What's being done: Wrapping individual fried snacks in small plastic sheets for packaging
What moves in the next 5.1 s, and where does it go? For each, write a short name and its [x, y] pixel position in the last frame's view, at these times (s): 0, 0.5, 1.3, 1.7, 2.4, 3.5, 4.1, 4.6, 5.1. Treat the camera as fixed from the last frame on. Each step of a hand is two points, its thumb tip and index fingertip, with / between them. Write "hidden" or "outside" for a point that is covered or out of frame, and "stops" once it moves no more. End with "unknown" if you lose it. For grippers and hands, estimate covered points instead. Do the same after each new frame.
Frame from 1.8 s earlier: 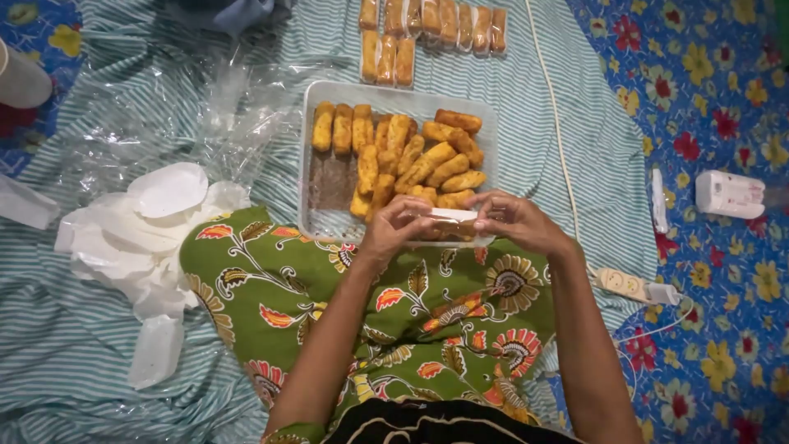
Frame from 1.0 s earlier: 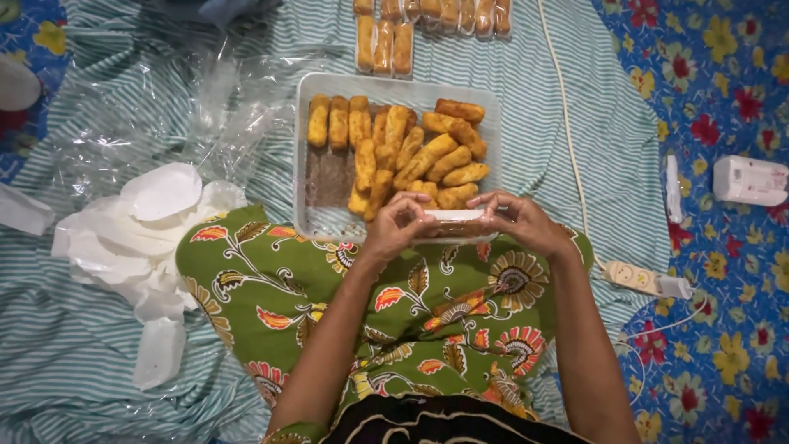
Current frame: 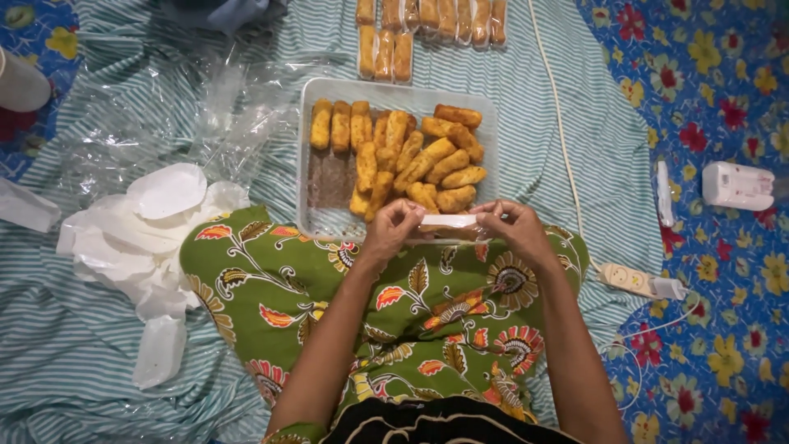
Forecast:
plastic-wrapped fried snack on paper liner: [449, 226] [446, 221] [446, 217] [437, 219] [431, 220] [431, 229] [441, 212] [478, 181] [484, 190]
left hand: [429, 215]/[416, 232] [425, 212]/[415, 205] [434, 234]/[425, 193] [430, 235]/[414, 200] [433, 231]/[421, 195] [434, 257]/[432, 217] [428, 221]/[409, 184] [426, 219]/[418, 189] [417, 210]/[412, 194]
right hand: [479, 219]/[495, 229] [476, 213]/[493, 224] [486, 216]/[494, 224] [476, 223]/[481, 224] [476, 220]/[478, 227] [440, 260]/[439, 205] [446, 232]/[444, 209] [468, 197]/[487, 199] [461, 212]/[485, 182]

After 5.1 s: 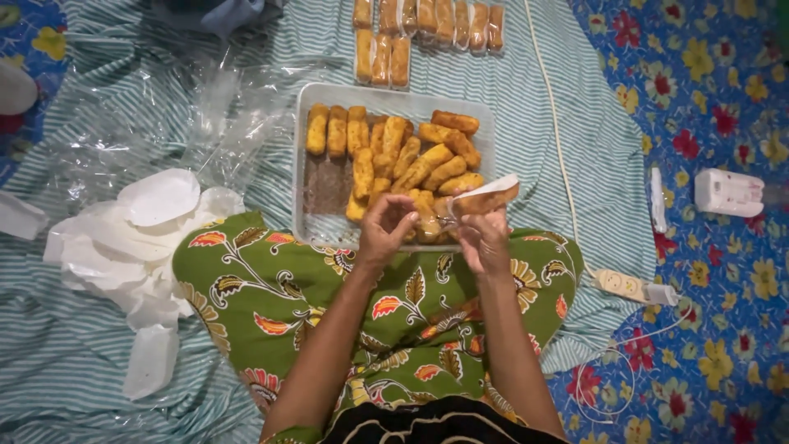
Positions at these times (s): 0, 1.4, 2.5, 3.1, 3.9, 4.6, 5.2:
plastic-wrapped fried snack on paper liner: [485, 197] [490, 202] [476, 206] [476, 205] [474, 201] [484, 197] [464, 208]
left hand: [417, 217]/[413, 201] [432, 227]/[428, 218] [434, 227]/[434, 212] [434, 229]/[434, 210] [436, 222]/[440, 226] [431, 223]/[430, 212] [434, 238]/[433, 233]
right hand: [461, 220]/[485, 189] [451, 216]/[496, 195] [436, 220]/[482, 196] [440, 221]/[480, 198] [437, 212]/[479, 196] [445, 218]/[490, 186] [469, 206]/[477, 187]

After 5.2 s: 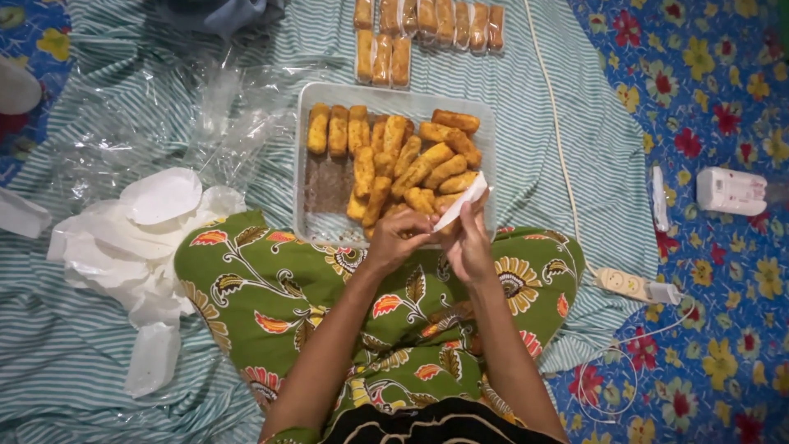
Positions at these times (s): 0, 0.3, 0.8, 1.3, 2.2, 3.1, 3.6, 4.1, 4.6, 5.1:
plastic-wrapped fried snack on paper liner: [462, 206] [456, 207] [448, 211] [438, 220] [432, 232] [428, 238] [423, 243] [425, 245] [428, 236] [458, 198]
left hand: [433, 237]/[432, 232] [433, 230]/[430, 233] [429, 225]/[422, 232] [428, 226]/[420, 229] [431, 222]/[418, 187] [414, 205]/[410, 194] [408, 200]/[409, 207] [429, 223]/[423, 207] [412, 204]/[415, 195] [437, 234]/[429, 202]
right hand: [467, 204]/[475, 185] [463, 208]/[454, 197] [446, 212]/[441, 202] [422, 225]/[442, 199] [411, 271]/[442, 218] [411, 290]/[430, 233] [410, 290]/[426, 236] [414, 291]/[419, 238] [407, 288]/[428, 231] [438, 225]/[455, 201]

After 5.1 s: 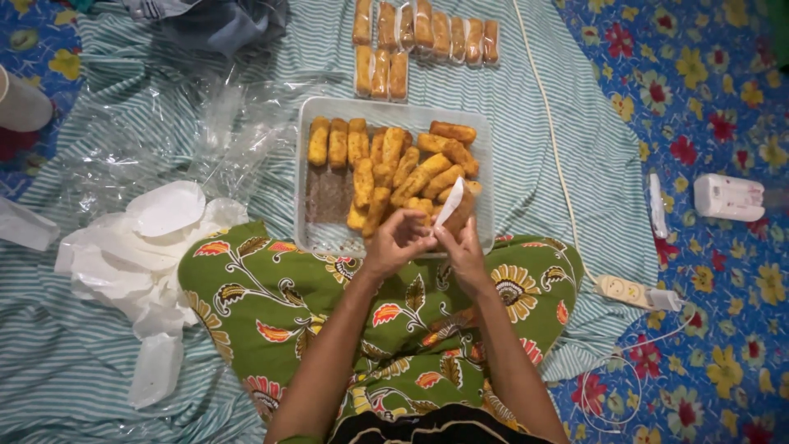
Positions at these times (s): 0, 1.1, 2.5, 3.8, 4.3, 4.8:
plastic-wrapped fried snack on paper liner: [455, 208] [444, 210] [440, 78] [419, 80] stops
left hand: [435, 244]/[426, 213] [435, 244]/[428, 214] [436, 218]/[430, 200] [427, 205]/[424, 195] stops
right hand: [436, 235]/[453, 211] [432, 232]/[447, 212] [436, 82]/[438, 64] [411, 87]/[427, 72] [407, 93]/[429, 59] [407, 92]/[426, 57]

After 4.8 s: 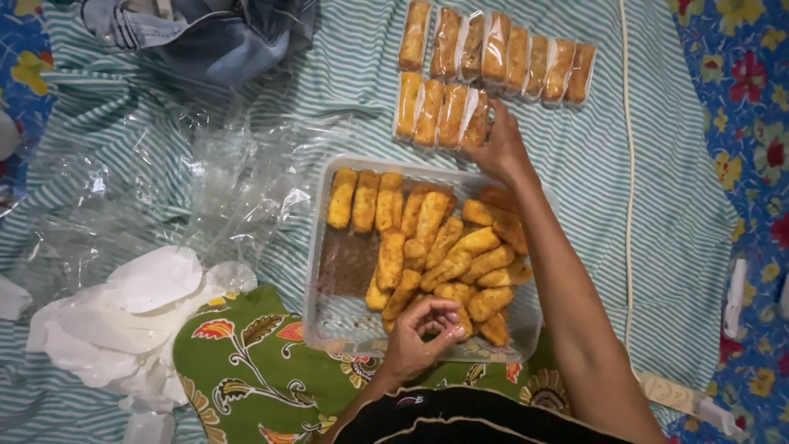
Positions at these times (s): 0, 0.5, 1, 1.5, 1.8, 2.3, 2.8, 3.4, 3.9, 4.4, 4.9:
white oval paper liner: [155, 279] [155, 279] [155, 279] [155, 279] [155, 279] [155, 279] [155, 279] [153, 275] [169, 272] [166, 270] [122, 289]
left hand: [461, 329]/[460, 306] [447, 315]/[446, 319] [519, 426]/[531, 362] [484, 399]/[512, 387] [446, 352]/[437, 350] [282, 241]/[257, 223] [254, 225]/[242, 222] [150, 274]/[112, 271] [142, 277]/[132, 273] [130, 279]/[128, 275] [77, 277]/[72, 275]
right hand: [458, 148]/[490, 100] [488, 182]/[490, 188] [506, 344]/[472, 293] [471, 371]/[489, 320] [442, 330]/[473, 292] [432, 333]/[458, 297] [436, 331]/[460, 297] [434, 332]/[457, 301] [438, 334]/[460, 304] stops

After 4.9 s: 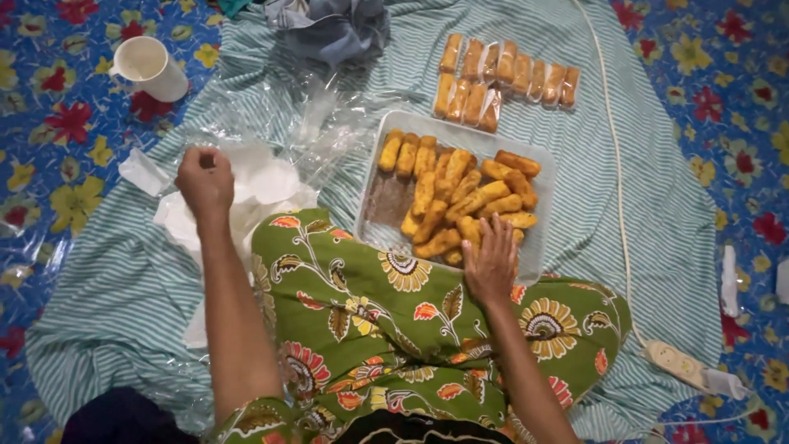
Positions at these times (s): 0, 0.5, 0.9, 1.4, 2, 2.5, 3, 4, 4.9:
white oval paper liner: [243, 166] [383, 162] [483, 237] [485, 234] [425, 178] [451, 201] [451, 208] stops
golden fried snack roll: [519, 220] [519, 220] [519, 220] [519, 220] [519, 220] [519, 220] [519, 220] [505, 220] [501, 219]
left hand: [216, 156]/[213, 154] [366, 180]/[357, 170] [462, 246]/[456, 232] [468, 241]/[466, 233] [414, 196]/[408, 192] [443, 217]/[436, 213] [442, 223]/[435, 218] [443, 224]/[437, 220] [446, 230]/[441, 217]
right hand: [464, 243]/[481, 220] [471, 240]/[483, 218] [497, 239]/[496, 223] [495, 224]/[491, 216] [488, 238]/[494, 219] [500, 261]/[499, 227] [507, 258]/[505, 231] [500, 255]/[497, 232] [497, 224]/[506, 205]

